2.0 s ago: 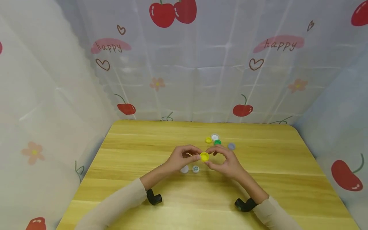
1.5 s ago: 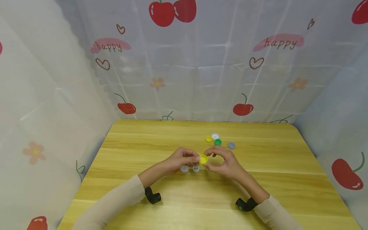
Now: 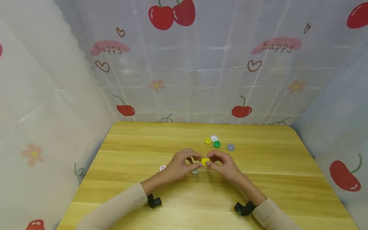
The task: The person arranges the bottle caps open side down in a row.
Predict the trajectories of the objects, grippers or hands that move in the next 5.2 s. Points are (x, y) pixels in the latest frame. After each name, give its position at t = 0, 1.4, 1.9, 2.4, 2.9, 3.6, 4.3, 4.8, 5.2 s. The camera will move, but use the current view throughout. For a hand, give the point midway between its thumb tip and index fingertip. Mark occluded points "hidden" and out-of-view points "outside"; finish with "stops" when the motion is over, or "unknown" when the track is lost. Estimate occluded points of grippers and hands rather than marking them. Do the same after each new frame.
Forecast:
large plain yellow bottle cap: (205, 161) (207, 169) stops
small printed yellow bottle cap: (208, 141) (208, 141) (208, 141) (208, 141) (209, 141) (207, 149) (207, 162) stops
left hand: (205, 162) (208, 171) (207, 162) (206, 141) (208, 142) (207, 149) (206, 163) (204, 167) (204, 167)
right hand: (208, 162) (209, 172) (210, 160) (210, 141) (210, 142) (209, 151) (209, 164) stops

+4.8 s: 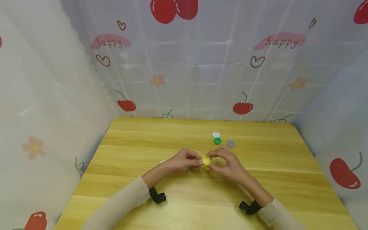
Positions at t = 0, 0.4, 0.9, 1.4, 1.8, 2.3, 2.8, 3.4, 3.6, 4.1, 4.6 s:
small printed yellow bottle cap: (206, 160) (206, 160) (205, 159) (206, 161) (206, 159) (207, 157) (218, 163) (220, 166) stops
left hand: (204, 163) (205, 163) (203, 161) (204, 163) (206, 161) (207, 160) (217, 164) (219, 168) (219, 168) (218, 152) (217, 143)
right hand: (208, 162) (208, 162) (211, 159) (208, 163) (209, 161) (210, 159) (219, 166) (220, 168) (220, 168) (226, 150) (222, 143)

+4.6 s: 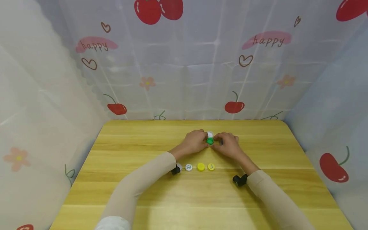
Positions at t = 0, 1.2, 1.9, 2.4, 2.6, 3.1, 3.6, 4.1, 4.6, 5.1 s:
green bottle cap: (210, 141) (210, 151) (206, 163) (205, 166) (205, 163) (205, 165) (206, 164) (205, 163) (210, 165) (221, 164)
left hand: (210, 143) (210, 152) (204, 164) (203, 167) (203, 165) (203, 165) (205, 166) (206, 165) (210, 166) (222, 165)
right hand: (214, 143) (212, 153) (209, 165) (208, 167) (207, 165) (209, 165) (209, 165) (207, 165) (212, 167) (223, 167)

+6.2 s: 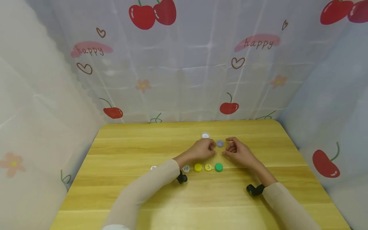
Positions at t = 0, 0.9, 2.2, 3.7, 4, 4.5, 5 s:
gray-blue bottle cap: (220, 144) (218, 147) (204, 168) (203, 173) (204, 170) (201, 169) (216, 171)
left hand: (218, 149) (219, 147) (202, 169) (202, 174) (202, 173) (201, 171) (216, 172)
right hand: (226, 147) (221, 148) (208, 171) (207, 174) (208, 171) (205, 171) (218, 174)

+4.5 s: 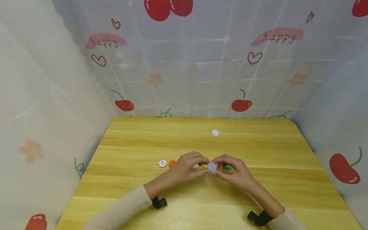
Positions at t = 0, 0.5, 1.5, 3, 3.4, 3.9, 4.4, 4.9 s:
gray-blue bottle cap: (212, 167) (227, 170) (240, 165) (240, 166) (240, 166) hidden hidden hidden
white bottle cap: (216, 132) (216, 132) (216, 132) (218, 136) (217, 149) (217, 159) (215, 160) (214, 160)
left hand: (211, 169) (226, 170) (239, 165) (217, 137) (217, 150) (216, 161) (210, 162) (210, 162)
right hand: (215, 169) (229, 172) (242, 165) (219, 138) (219, 152) (218, 162) stops

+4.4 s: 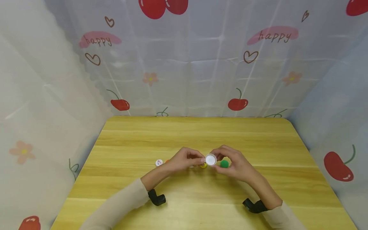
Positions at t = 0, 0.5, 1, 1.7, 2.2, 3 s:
white bottle cap: (210, 160) (210, 159) (204, 152) (205, 156) (205, 156) (246, 162)
left hand: (207, 161) (206, 161) (200, 155) (203, 159) (205, 159) (246, 162)
right hand: (213, 162) (213, 162) (211, 156) (209, 158) (209, 158) (247, 164)

